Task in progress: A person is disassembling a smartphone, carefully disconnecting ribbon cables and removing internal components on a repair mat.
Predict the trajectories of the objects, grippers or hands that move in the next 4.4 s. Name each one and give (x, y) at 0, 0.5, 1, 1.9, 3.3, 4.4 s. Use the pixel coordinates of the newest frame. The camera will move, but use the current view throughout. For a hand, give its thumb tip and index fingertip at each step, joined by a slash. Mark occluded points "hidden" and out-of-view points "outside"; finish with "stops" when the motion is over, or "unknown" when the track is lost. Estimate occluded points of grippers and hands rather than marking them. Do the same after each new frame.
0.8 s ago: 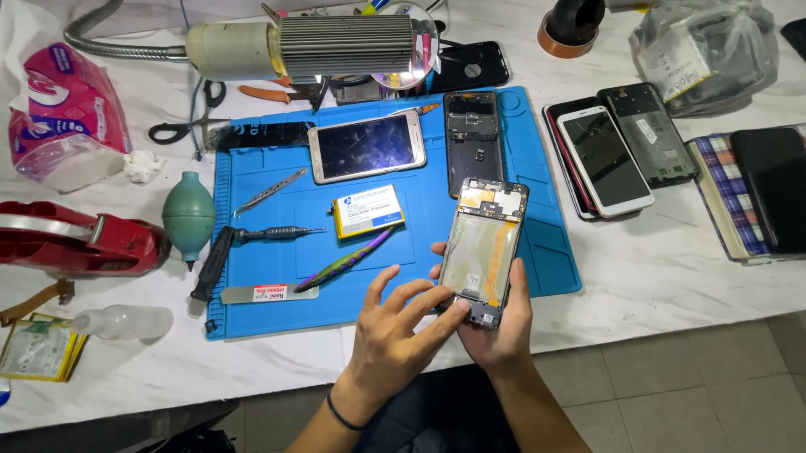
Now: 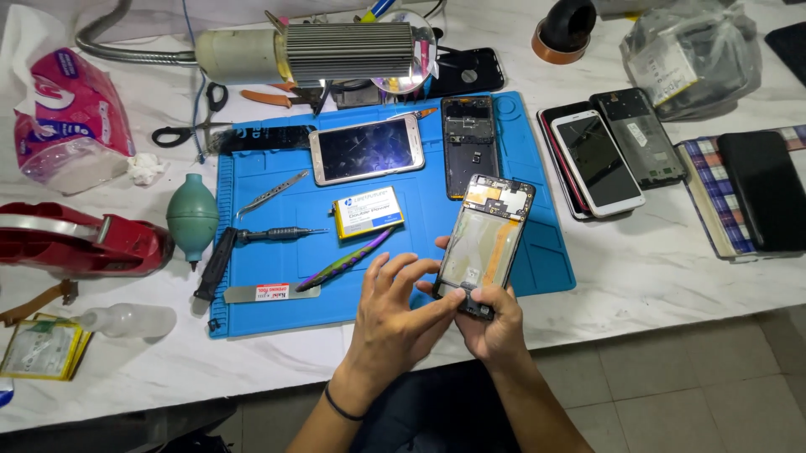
opened smartphone with exposed internals and orange ribbon cable: (485, 247) (495, 249) (488, 250) (460, 221) (477, 265) (509, 259)
left hand: (456, 305)/(460, 293) (414, 292)/(425, 307) (456, 290)/(452, 340) (425, 266)/(430, 300) (419, 304)/(408, 260) (497, 349)/(466, 297)
right hand: (473, 289)/(464, 226) (484, 298)/(470, 235) (474, 304)/(464, 232) (451, 280)/(453, 307) (473, 280)/(463, 289) (500, 273)/(477, 248)

